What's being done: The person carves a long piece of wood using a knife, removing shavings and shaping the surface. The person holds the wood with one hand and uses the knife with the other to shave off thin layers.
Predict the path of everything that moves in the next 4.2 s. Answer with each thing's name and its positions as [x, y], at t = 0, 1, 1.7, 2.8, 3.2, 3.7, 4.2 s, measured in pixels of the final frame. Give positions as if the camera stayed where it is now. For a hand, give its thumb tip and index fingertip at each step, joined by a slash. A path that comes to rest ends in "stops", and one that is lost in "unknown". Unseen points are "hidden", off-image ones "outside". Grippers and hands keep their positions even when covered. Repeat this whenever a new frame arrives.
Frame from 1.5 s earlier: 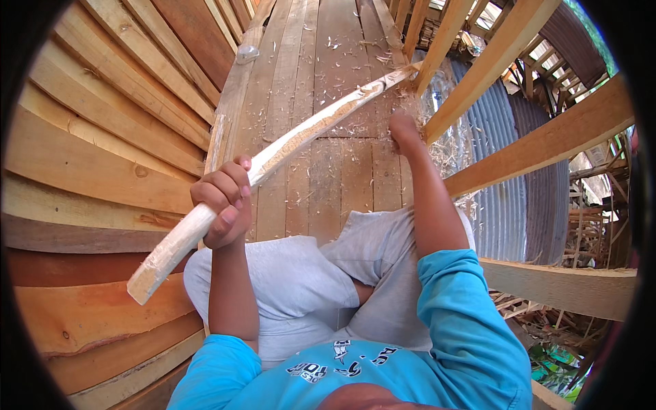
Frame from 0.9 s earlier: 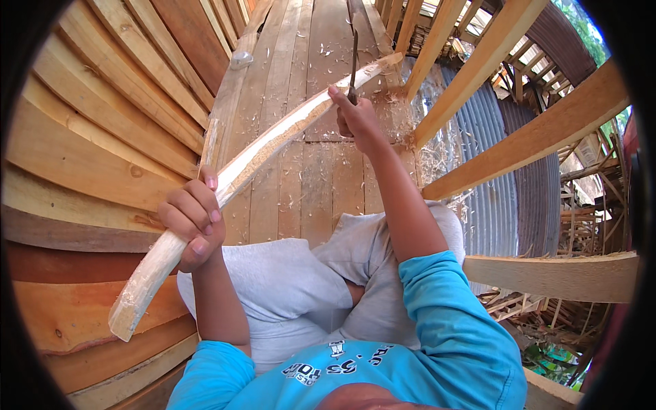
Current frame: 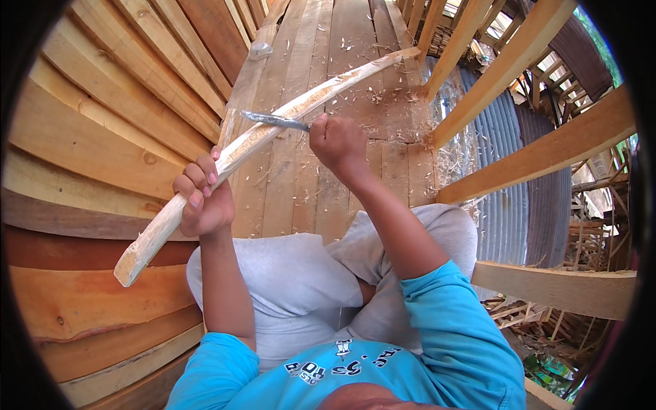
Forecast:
long pale wooden stick: [261, 133] [262, 133] [263, 143] stops
dark-handled knife: [292, 124] [308, 109] [306, 109] [304, 114] [304, 114] [332, 101] [373, 82]
left hand: [197, 198]/[194, 201] [207, 190]/[203, 192] [217, 199]/[211, 200] [217, 204]/[211, 205] [223, 208]/[214, 204] stops
right hand: [322, 116]/[327, 137] [335, 107]/[338, 125] [335, 102]/[336, 125] [334, 109]/[336, 134] [331, 111]/[337, 132] [345, 107]/[349, 130] [379, 97]/[376, 116]

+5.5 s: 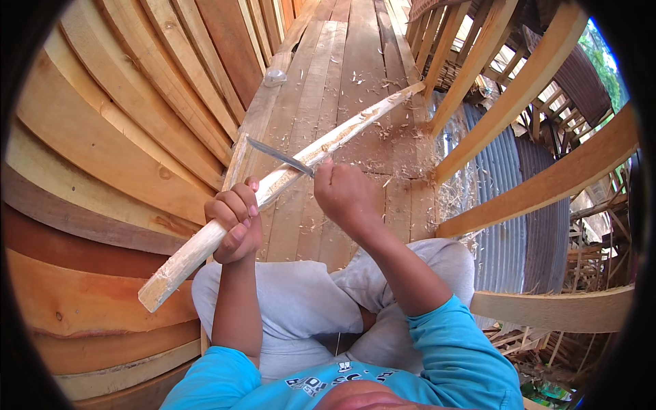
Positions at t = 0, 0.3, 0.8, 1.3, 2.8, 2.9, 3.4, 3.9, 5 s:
long pale wooden stick: [285, 175] [294, 173] [284, 174] [285, 176] [283, 174] [285, 173] [290, 175] [299, 174] [276, 165]
dark-handled knife: [298, 165] [359, 133] [312, 158] [317, 153] [320, 153] [319, 149] [362, 124] [370, 123] [385, 118]
left hand: [242, 229]/[232, 226] [249, 236]/[238, 230] [239, 238]/[228, 233] [243, 238]/[232, 234] [234, 242]/[223, 238] [236, 245]/[224, 239] [245, 239]/[233, 237] [244, 240]/[234, 236] [199, 231]/[195, 230]
right hand: [337, 152]/[341, 175] [374, 142]/[370, 162] [343, 155]/[344, 177] [354, 145]/[353, 167] [348, 151]/[347, 174] [362, 143]/[360, 164] [375, 140]/[370, 160] [384, 129]/[379, 150] [394, 129]/[385, 140]

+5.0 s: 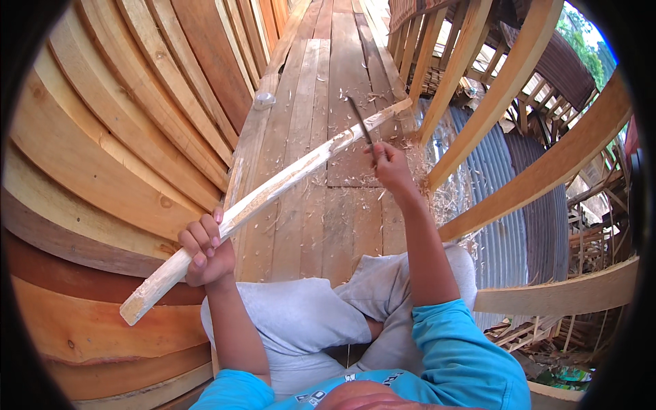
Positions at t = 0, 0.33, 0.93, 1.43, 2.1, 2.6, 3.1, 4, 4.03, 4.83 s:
long pale wooden stick: [266, 193] [270, 194] [270, 193] [271, 189] [278, 184] [263, 200] [257, 205] [276, 199] [274, 200] [270, 203]
dark-handled knife: [366, 134] [338, 139] [350, 168] [356, 176] [400, 135] [337, 152] [314, 168] [335, 150] [323, 161] [341, 152]
left hand: [201, 260]/[198, 260] [206, 266]/[198, 266] [206, 266]/[200, 265] [198, 259]/[195, 259] [199, 256]/[196, 255] [209, 259]/[204, 257] [214, 266]/[207, 264] [231, 264]/[223, 262] [229, 267]/[220, 263] [222, 275]/[212, 272]
right hand: [376, 144]/[368, 156] [337, 151]/[342, 171] [346, 145]/[361, 178] [365, 171]/[397, 190] [395, 148]/[393, 148] [341, 168]/[340, 171] [334, 165]/[336, 189] [350, 154]/[351, 173] [341, 162]/[344, 180] [359, 160]/[357, 181]

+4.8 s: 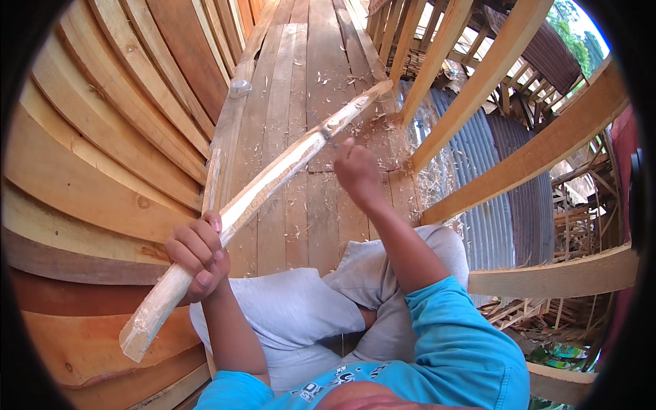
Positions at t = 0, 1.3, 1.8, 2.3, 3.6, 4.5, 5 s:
long pale wooden stick: [256, 193] [261, 194] [248, 191] [252, 197] [232, 188] [245, 189] [265, 185]
dark-handled knife: [328, 135] [333, 128] [289, 158] [329, 132] [313, 127] [329, 128] [335, 124]
left hand: [209, 276]/[199, 272] [219, 271]/[208, 268] [194, 274]/[185, 271] [208, 267]/[199, 264] [203, 238]/[196, 235] [206, 250]/[197, 247] [220, 259]/[207, 254]
right hand: [347, 143]/[345, 165] [347, 138]/[347, 159] [334, 143]/[336, 164] [352, 132]/[354, 147] [327, 129]/[342, 141] [338, 135]/[338, 150] [352, 123]/[350, 146]

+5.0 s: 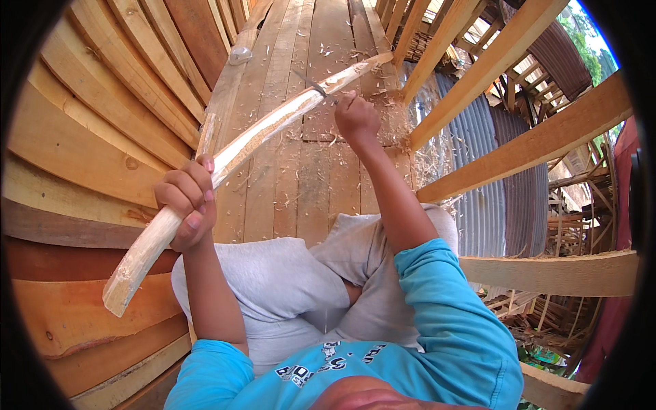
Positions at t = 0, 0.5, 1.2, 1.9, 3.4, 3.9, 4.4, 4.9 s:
long pale wooden stick: [244, 147] [229, 149] [231, 145] [240, 149] [235, 148] [239, 154] [233, 149] [234, 150]
dark-handled knife: [323, 93] [302, 107] [317, 99] [321, 100] [319, 88] [353, 60] [332, 79] [317, 86]
right hand: [340, 93]/[338, 116] [335, 99]/[334, 121] [325, 98]/[328, 124] [318, 102]/[323, 116] [323, 96]/[324, 82] [346, 77]/[346, 75] [339, 85]/[335, 97] [322, 89]/[334, 113]

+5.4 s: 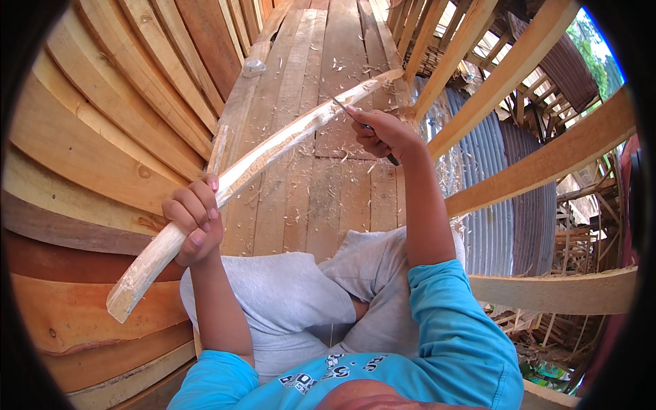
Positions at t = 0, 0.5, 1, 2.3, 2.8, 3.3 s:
dark-handled knife: [355, 117] [438, 107] [374, 127] [413, 125] [396, 140] [376, 156]
left hand: [201, 237]/[191, 232] [196, 235]/[187, 232] [193, 233]/[184, 231] [191, 233]/[183, 231] [191, 222]/[186, 223] [189, 206]/[186, 206]
right hand: [352, 108]/[377, 130] [431, 114]/[431, 113] [380, 136]/[378, 138] [398, 141]/[403, 135] [393, 162]/[395, 162] [369, 175]/[375, 171]

